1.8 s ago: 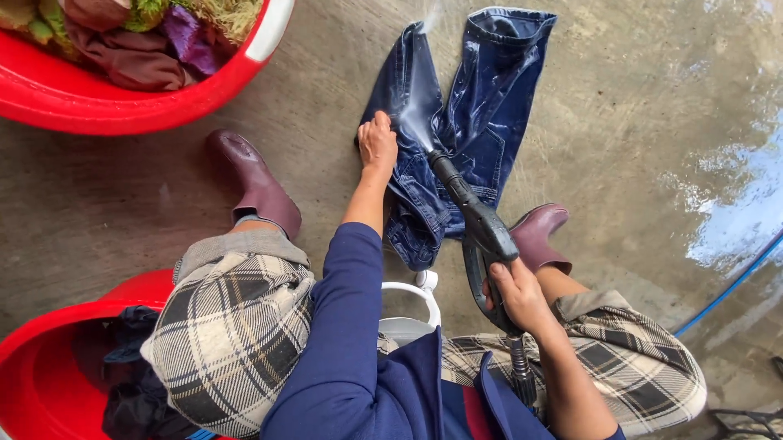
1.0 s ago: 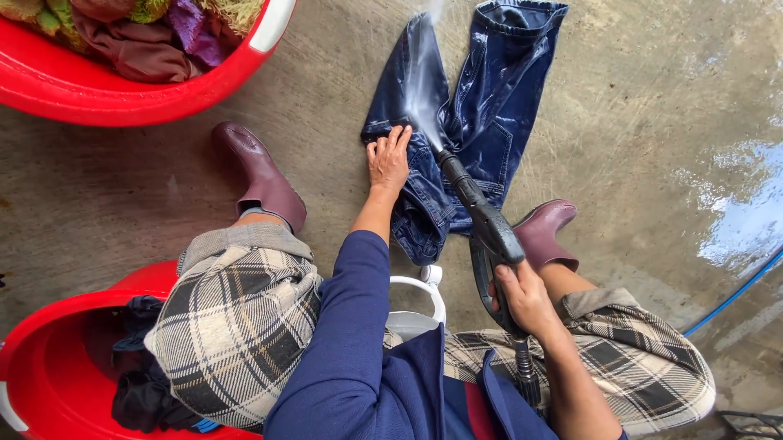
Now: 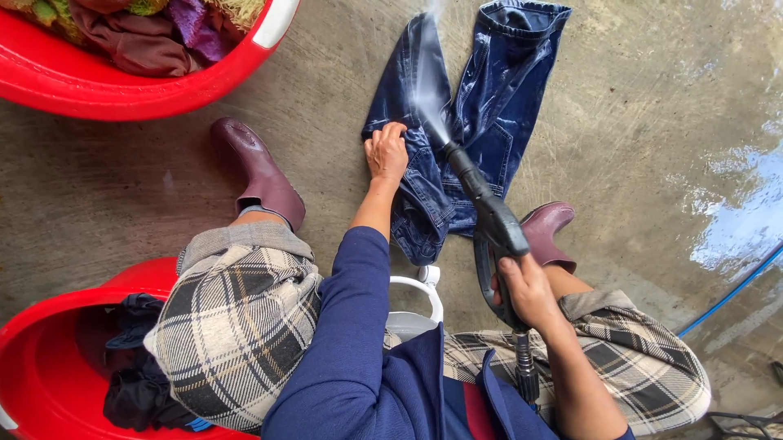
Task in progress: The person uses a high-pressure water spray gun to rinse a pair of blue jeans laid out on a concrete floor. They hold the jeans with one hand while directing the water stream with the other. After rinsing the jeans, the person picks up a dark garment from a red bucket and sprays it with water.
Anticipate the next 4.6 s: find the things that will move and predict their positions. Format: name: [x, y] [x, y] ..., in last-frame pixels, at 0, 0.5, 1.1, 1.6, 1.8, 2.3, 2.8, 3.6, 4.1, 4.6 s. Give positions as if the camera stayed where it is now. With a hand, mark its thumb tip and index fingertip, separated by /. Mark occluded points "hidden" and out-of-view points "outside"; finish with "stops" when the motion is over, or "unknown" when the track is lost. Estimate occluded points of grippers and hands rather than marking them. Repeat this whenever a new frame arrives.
blue denim jeans: [458, 132] [456, 135] [433, 132] [440, 123] [422, 122] [442, 121] [418, 131] [418, 134] [413, 150] [415, 163]
black pressure spray gun: [498, 226] [583, 220] [614, 237] [638, 238] [655, 239] [644, 239] [619, 255] [564, 271] [593, 233] [592, 228]
left hand: [401, 140]/[405, 129] [390, 106]/[391, 110] [437, 159]/[449, 112] [494, 77]/[500, 60] [538, 63]/[540, 14] outside [477, 209]/[478, 210] [480, 225]/[479, 230] [480, 269]/[479, 274] [465, 232]/[474, 233]
right hand: [504, 260]/[498, 265] [585, 257]/[575, 260] [615, 272]/[587, 290] [636, 273]/[603, 289] [655, 272]/[618, 285] [644, 271]/[610, 282] [623, 288]/[594, 307] [570, 303]/[563, 311] [591, 274]/[585, 279] [600, 265]/[581, 281]

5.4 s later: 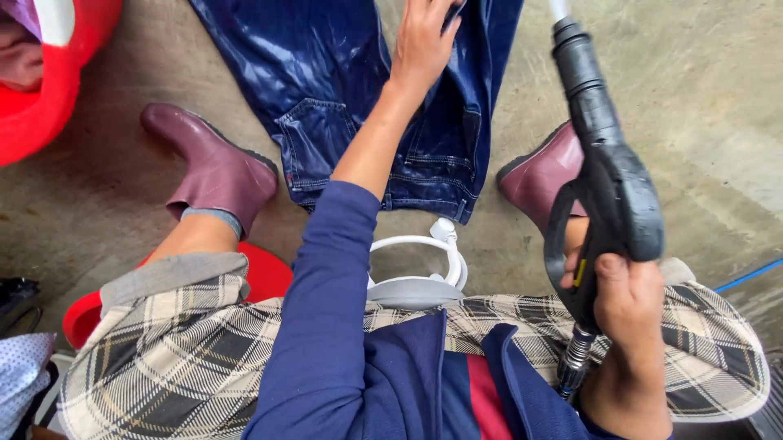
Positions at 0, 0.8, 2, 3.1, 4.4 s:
blue denim jeans: hidden [376, 91] [387, 103] [443, 109] [553, 413]
black pressure spray gun: [614, 189] [537, 201] [579, 149] [571, 170] [580, 214]
right hand: [607, 251]/[572, 256] [542, 248]/[529, 269] [568, 200]/[574, 186] [549, 181]/[570, 156] [560, 206]/[574, 175]

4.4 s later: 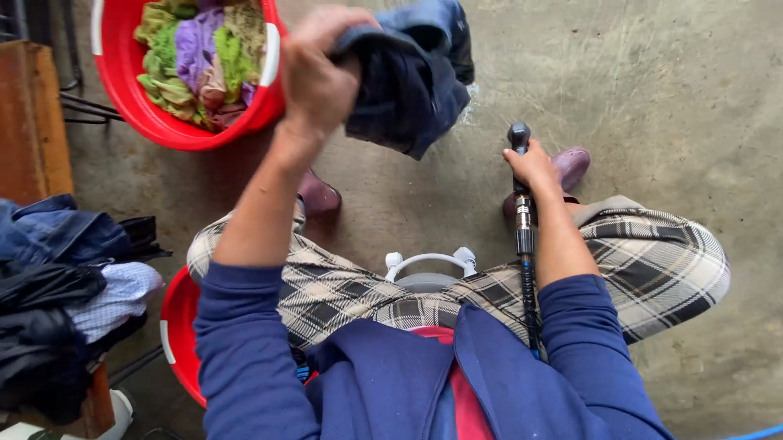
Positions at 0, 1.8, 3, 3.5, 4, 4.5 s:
blue denim jeans: [410, 79] [16, 239] stops
black pressure spray gun: [520, 153] [509, 152] [506, 179] [492, 172] stops
dark slate-blue shirt: hidden [191, 302] [229, 277] outside outside [381, 108]
left hand: [350, 52]/[374, 28] [20, 263]/[6, 263] [236, 288]/[230, 285] outside outside [350, 86]/[355, 69]
right hand: [506, 151]/[522, 145] [498, 142]/[522, 139] [519, 170]/[542, 155] [490, 136]/[506, 109] [215, 85]/[189, 2] outside

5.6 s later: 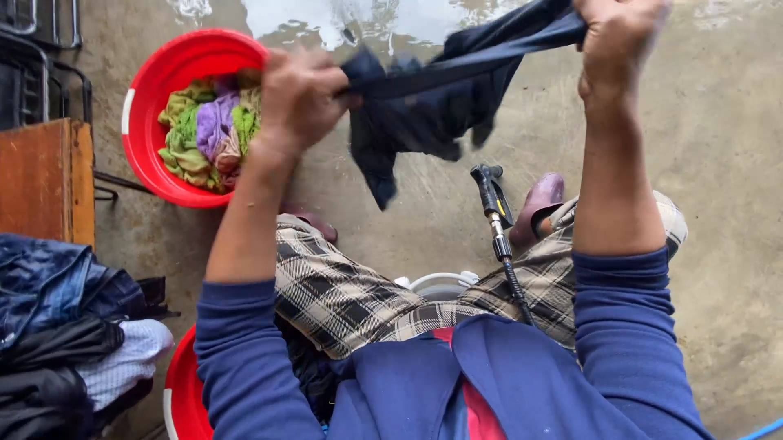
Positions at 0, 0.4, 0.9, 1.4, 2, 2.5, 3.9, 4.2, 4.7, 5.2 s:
black pressure spray gun: [492, 196] [492, 196] [492, 196] [492, 196] [479, 179] [505, 164] [467, 195] [470, 174] [455, 201] [455, 209]
dark slate-blue shirt: [434, 104] [417, 115] [375, 106] [349, 39] [381, 119] [394, 135] [406, 141] [401, 139] [403, 143] [414, 148]
left hand: [357, 98]/[348, 85] [330, 105]/[302, 92] [232, 74]/[239, 87] [250, 37]/[262, 40] [359, 195]/[369, 193] [432, 202]/[434, 198] [454, 237]/[452, 230] [453, 235]/[449, 230] [456, 235]/[451, 234] [462, 248]/[458, 244]
right hand: outside [584, 22]/[583, 12] [537, 85]/[523, 79] outside [466, 197]/[486, 169] [499, 190]/[515, 188] [472, 220]/[485, 218] [478, 199]/[490, 197] [463, 225]/[476, 223] [463, 235]/[475, 232]

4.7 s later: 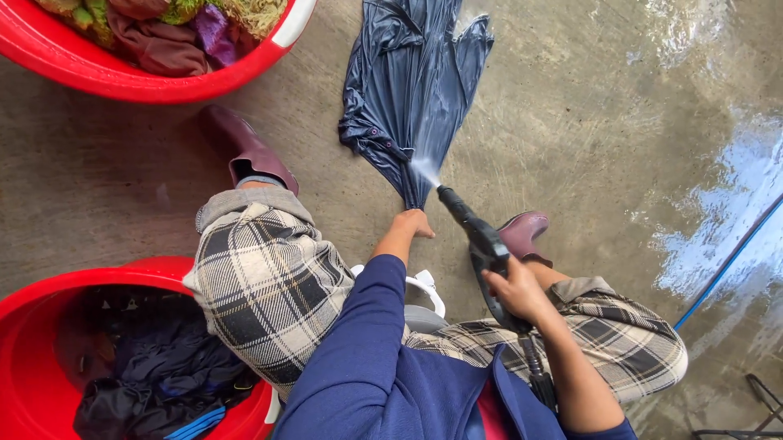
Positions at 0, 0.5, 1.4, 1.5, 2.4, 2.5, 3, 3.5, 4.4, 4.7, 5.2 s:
black pressure spray gun: [485, 244] [481, 255] [474, 263] [473, 266] [483, 246] [482, 245] [485, 238] [479, 225] [490, 202] [491, 216] [509, 225]
dark slate-blue shirt: [410, 92] [411, 95] [412, 96] [413, 96] [415, 73] [412, 78] [408, 67] [402, 70] [400, 66] [407, 83] [407, 89]
left hand: [430, 236]/[419, 227] [420, 239]/[414, 229] [415, 239]/[414, 229] [414, 238]/[414, 227] [415, 228]/[415, 220] [415, 232]/[411, 225] [418, 223]/[413, 217] [416, 232]/[408, 224] [419, 238]/[406, 234] [445, 249]/[428, 243] [383, 147]/[387, 124]
right hand: [482, 276]/[491, 273] [478, 287]/[488, 285] [475, 292]/[486, 287] [475, 294]/[485, 291] [483, 282]/[487, 265] [480, 282]/[490, 268] [489, 280]/[496, 252] [471, 262]/[484, 250] [486, 229]/[494, 238] [487, 239]/[492, 257] [507, 258]/[506, 279]

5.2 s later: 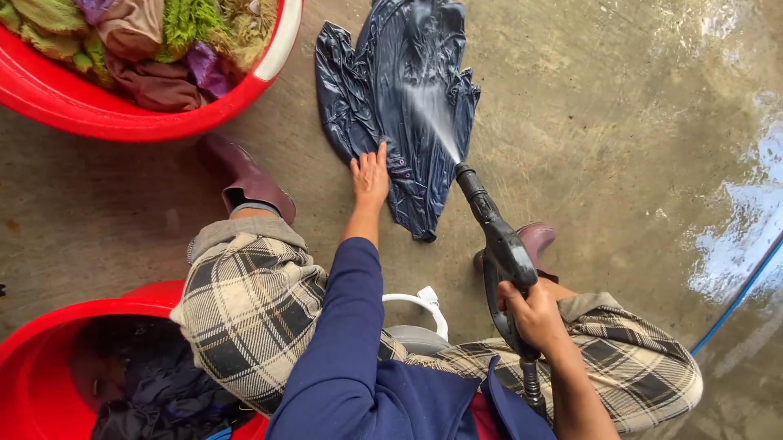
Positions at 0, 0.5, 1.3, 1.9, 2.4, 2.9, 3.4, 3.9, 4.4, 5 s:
black pressure spray gun: [504, 248] [505, 270] [485, 284] [512, 273] [521, 238] [487, 290] [497, 237] [455, 266] [469, 277] [508, 249]
dark slate-blue shirt: [401, 108] [404, 120] [406, 120] [406, 119] [404, 128] [402, 153] [403, 149] [403, 139] [402, 142] [402, 147]
left hand: [381, 166]/[383, 143] [398, 224]/[408, 200] [402, 207]/[406, 199] [422, 213]/[421, 218] [422, 219]/[421, 222] [439, 258]/[444, 262] [438, 260]/[436, 259] [426, 254]/[428, 254] [424, 255]/[424, 253] [418, 276]/[419, 273]
right hand: [502, 283]/[502, 304] [504, 301]/[507, 316] [482, 313]/[493, 322] [509, 308]/[516, 323] [514, 266]/[517, 284] [483, 317]/[495, 324] [486, 268]/[502, 270] [448, 295]/[464, 296] [466, 301]/[476, 308] [504, 275]/[515, 287]

